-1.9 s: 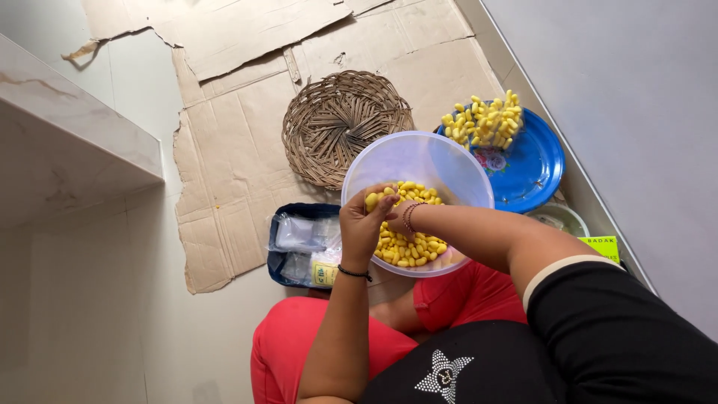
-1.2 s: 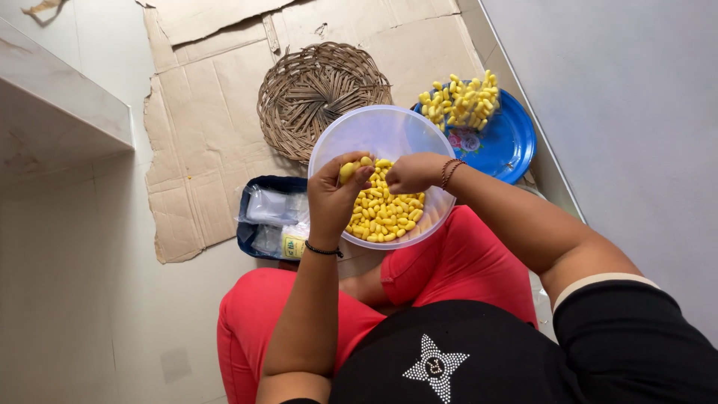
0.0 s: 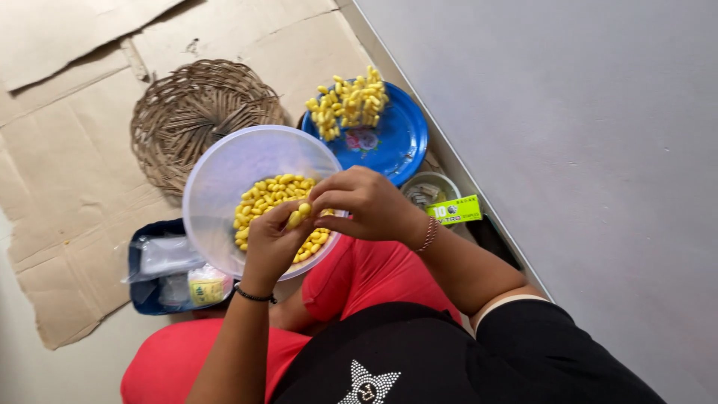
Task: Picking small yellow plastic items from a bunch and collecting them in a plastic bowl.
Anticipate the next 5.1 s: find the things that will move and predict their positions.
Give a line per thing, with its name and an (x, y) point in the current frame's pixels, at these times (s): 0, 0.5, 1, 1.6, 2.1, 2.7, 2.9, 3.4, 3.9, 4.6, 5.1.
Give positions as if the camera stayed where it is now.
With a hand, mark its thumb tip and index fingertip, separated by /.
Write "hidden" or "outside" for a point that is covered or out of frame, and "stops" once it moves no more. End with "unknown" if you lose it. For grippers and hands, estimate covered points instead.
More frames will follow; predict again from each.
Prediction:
small clear packet of yellow pieces: (300, 215) (376, 150) (398, 101) (387, 105) (397, 128) (397, 128) (397, 128) (397, 128) (397, 128) (397, 126) (396, 132)
small clear packet of yellow pieces: hidden hidden hidden hidden (377, 127) (379, 126) (379, 127) (368, 105) (368, 103) (371, 137) (371, 137)
left hand: (317, 218)/(309, 202) (295, 231)/(287, 210) (286, 244)/(279, 236) stops
right hand: (311, 223)/(312, 215) (389, 152)/(392, 145) (402, 98)/(406, 98) (390, 104)/(394, 98) (399, 95)/(400, 94) (391, 115)/(400, 118) (392, 120)/(394, 120) (382, 103)/(380, 99) (379, 101)/(374, 90) (391, 129)/(395, 108) (396, 122)/(398, 115)

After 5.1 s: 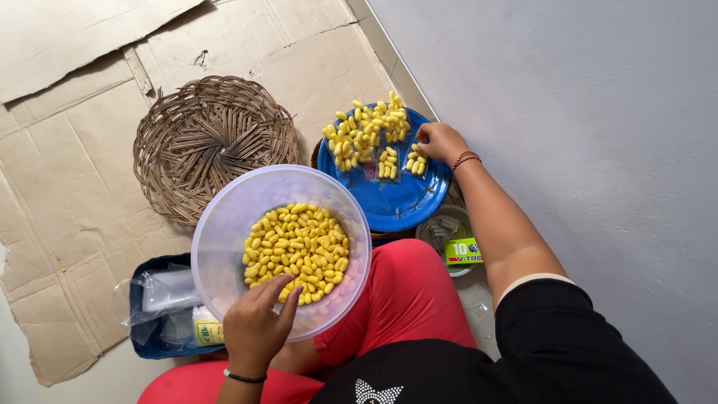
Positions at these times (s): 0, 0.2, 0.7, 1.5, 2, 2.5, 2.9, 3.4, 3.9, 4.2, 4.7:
small clear packet of yellow pieces: (416, 162) (419, 160) (411, 123) (406, 120) (414, 120) stops
small clear packet of yellow pieces: (388, 164) (388, 164) (388, 164) (388, 164) (386, 162) (391, 133) (387, 135) (387, 136) (389, 135) (392, 134) (391, 152)
left hand: (299, 290)/(291, 278) (299, 290)/(291, 278) (300, 289)/(291, 278) (301, 287)/(291, 275) (300, 288)/(291, 277) (301, 290)/(292, 279) (301, 290)/(293, 280) (302, 289)/(293, 279) (301, 290)/(293, 280) (301, 288)/(293, 278) (217, 315)/(209, 307)
right hand: (415, 149)/(417, 141) (421, 142)/(423, 144) (415, 108)/(417, 111) (412, 123)/(418, 127) (395, 156)/(397, 160) (400, 130)/(399, 132) (395, 130)/(395, 133) (393, 133)/(394, 138) (394, 136)/(396, 136) (401, 138)/(402, 133) (381, 208)/(374, 198)

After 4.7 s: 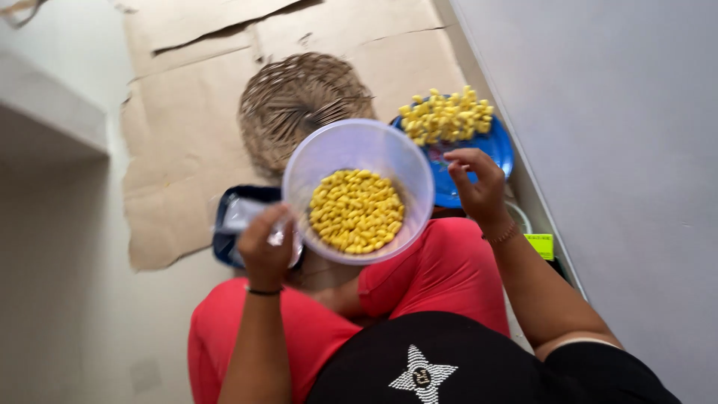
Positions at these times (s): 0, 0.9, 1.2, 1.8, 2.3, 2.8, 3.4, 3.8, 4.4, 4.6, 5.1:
small clear plastic bag: hidden hidden hidden (236, 186) (238, 196) hidden hidden hidden (315, 192) (352, 180) (379, 177)
left hand: (292, 217)/(287, 210) (275, 189)/(267, 190) (289, 203)/(289, 206) (225, 178)/(227, 175) (254, 214)/(254, 220) (291, 204)/(290, 201) (262, 210)/(261, 205) (275, 210)/(244, 218) (295, 182)/(314, 193) (341, 178)/(346, 174) (369, 173)/(372, 173)
right hand: (451, 163)/(446, 155) (363, 253)/(371, 238) (364, 254)/(369, 237) (353, 232)/(351, 228) (355, 208)/(356, 205) (364, 214)/(369, 210) (367, 214)/(371, 209) (368, 211)/(371, 209) (342, 196)/(334, 183) (359, 180)/(355, 181) (389, 160)/(386, 165)

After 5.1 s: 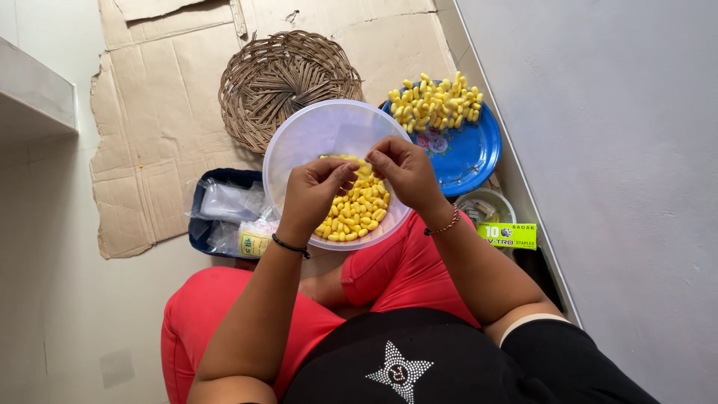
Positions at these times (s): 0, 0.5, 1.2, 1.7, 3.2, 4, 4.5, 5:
small clear plastic bag: (361, 169) (355, 171) (345, 187) (349, 184) (353, 186) (348, 198) (315, 182) (319, 164)
left hand: (351, 166)/(354, 166) (348, 155)/(332, 187) (343, 177)/(338, 206) (348, 196)/(348, 185) (359, 186)/(357, 167) (355, 195)/(352, 190) (338, 175)/(325, 170) (344, 160)/(330, 155)
right hand: (371, 152)/(368, 158) (376, 162)/(382, 144) (343, 202)/(348, 193) (362, 200)/(359, 195) (349, 202)/(349, 193) (369, 210)/(361, 199) unknown

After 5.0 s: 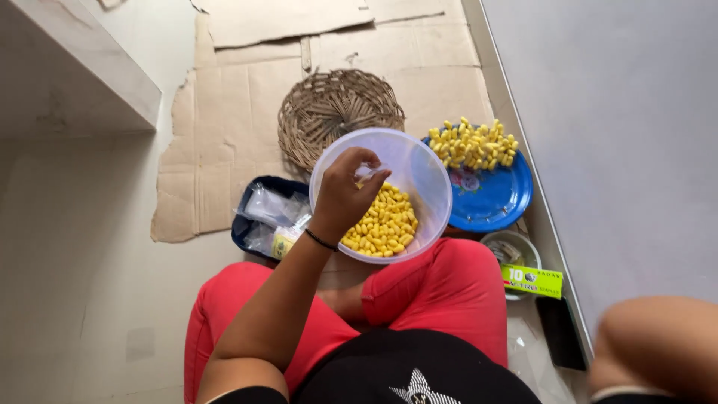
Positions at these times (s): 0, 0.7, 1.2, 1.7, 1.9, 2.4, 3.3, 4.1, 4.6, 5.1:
small clear plastic bag: (367, 175) (388, 188) (377, 205) (355, 192) (362, 190) (355, 183) (397, 193) (415, 183) (419, 192) (415, 195)
small yellow oval piece: hidden hidden hidden hidden hidden hidden (419, 172) (415, 180) (421, 190) (416, 193)
left hand: (389, 174)/(377, 168) (394, 185)/(396, 165) (384, 209)/(387, 195) (371, 191)/(364, 183) (376, 191)/(371, 182) (373, 184)/(364, 177) (411, 199)/(406, 186) (416, 189)/(416, 172) (418, 191)/(418, 175) (412, 192)/(412, 176)

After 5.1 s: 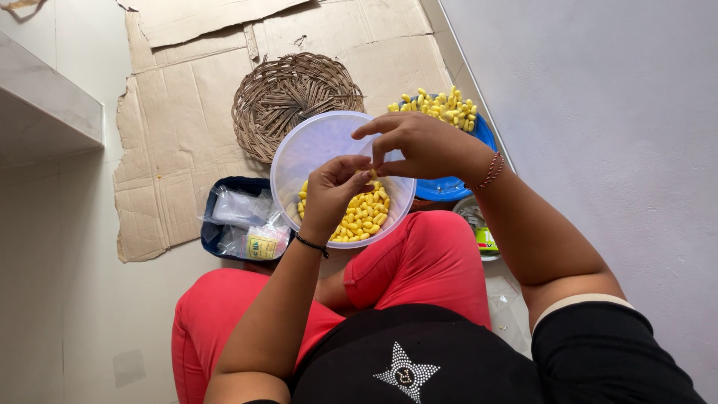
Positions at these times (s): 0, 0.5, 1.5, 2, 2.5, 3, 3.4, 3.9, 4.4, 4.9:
small clear plastic bag: (371, 176) (368, 176) (360, 180) (328, 183) (326, 181) (309, 179) (327, 188) stops
small yellow oval piece: (372, 174) (369, 174) (361, 179) (330, 182) (329, 179) (306, 180) hidden hidden hidden hidden
small yellow oval piece: hidden hidden hidden hidden hidden hidden (327, 175) (310, 187) (319, 191) (326, 192)
left hand: (370, 173)/(368, 157) (359, 169)/(362, 159) (357, 177)/(356, 165) (320, 182)/(319, 174) (320, 181)/(318, 173) (298, 186)/(295, 178) (318, 199)/(313, 187) (318, 199)/(313, 185) (323, 199)/(316, 182) (326, 198)/(321, 185)
right hand: (378, 171)/(379, 172) (376, 170)/(375, 170) (366, 177)/(363, 176) (334, 195)/(334, 186) (337, 197)/(332, 185) (361, 186)/(352, 177) (337, 174)/(333, 167) (324, 174)/(316, 178) (332, 181)/(301, 188) (342, 181)/(310, 189)

